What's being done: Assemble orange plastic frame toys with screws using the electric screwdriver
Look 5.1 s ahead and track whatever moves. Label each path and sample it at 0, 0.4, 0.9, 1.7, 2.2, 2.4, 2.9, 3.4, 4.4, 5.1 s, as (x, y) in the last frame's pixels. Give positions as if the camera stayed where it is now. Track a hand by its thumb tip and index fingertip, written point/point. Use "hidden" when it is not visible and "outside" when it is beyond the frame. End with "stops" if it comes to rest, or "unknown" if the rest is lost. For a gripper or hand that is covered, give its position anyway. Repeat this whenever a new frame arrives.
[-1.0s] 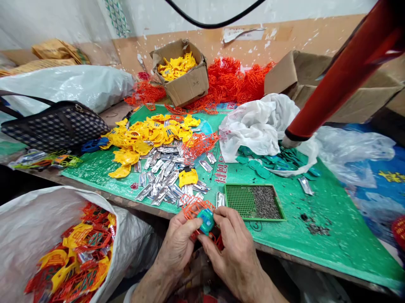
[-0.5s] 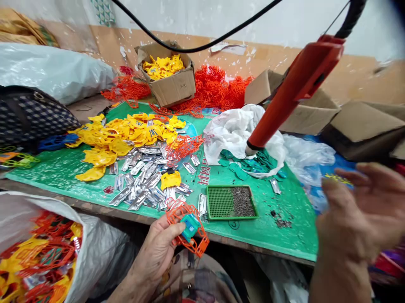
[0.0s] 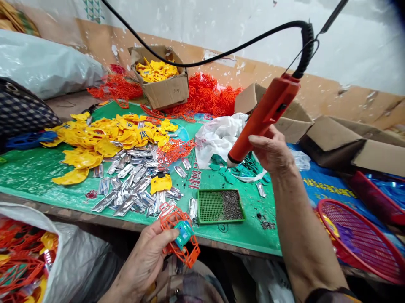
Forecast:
orange plastic toy frame with teal insert: (181, 235) (183, 233) (185, 232) (186, 233) (187, 230) (187, 232) (186, 233) (187, 234) stops
red-orange electric screwdriver: (265, 118) (248, 136) (252, 150) (251, 153) (268, 151) (245, 173) (221, 185) (234, 184) (283, 181) (263, 158)
left hand: (185, 228)/(187, 217) (187, 226)/(190, 218) (188, 225)/(192, 218) (190, 225)/(193, 215) (191, 224)/(194, 216) (190, 225)/(193, 215) (191, 226)/(191, 222) (191, 228)/(193, 219) (190, 229)/(192, 219) (195, 230)/(197, 225)
right hand: (248, 140)/(252, 124) (225, 157)/(233, 146) (224, 160)/(238, 145) (224, 163)/(233, 152) (235, 165)/(244, 151) (230, 186)/(241, 167) (211, 202)/(227, 177) (206, 205)/(211, 202) (230, 189)/(242, 181) (231, 167)/(236, 169)

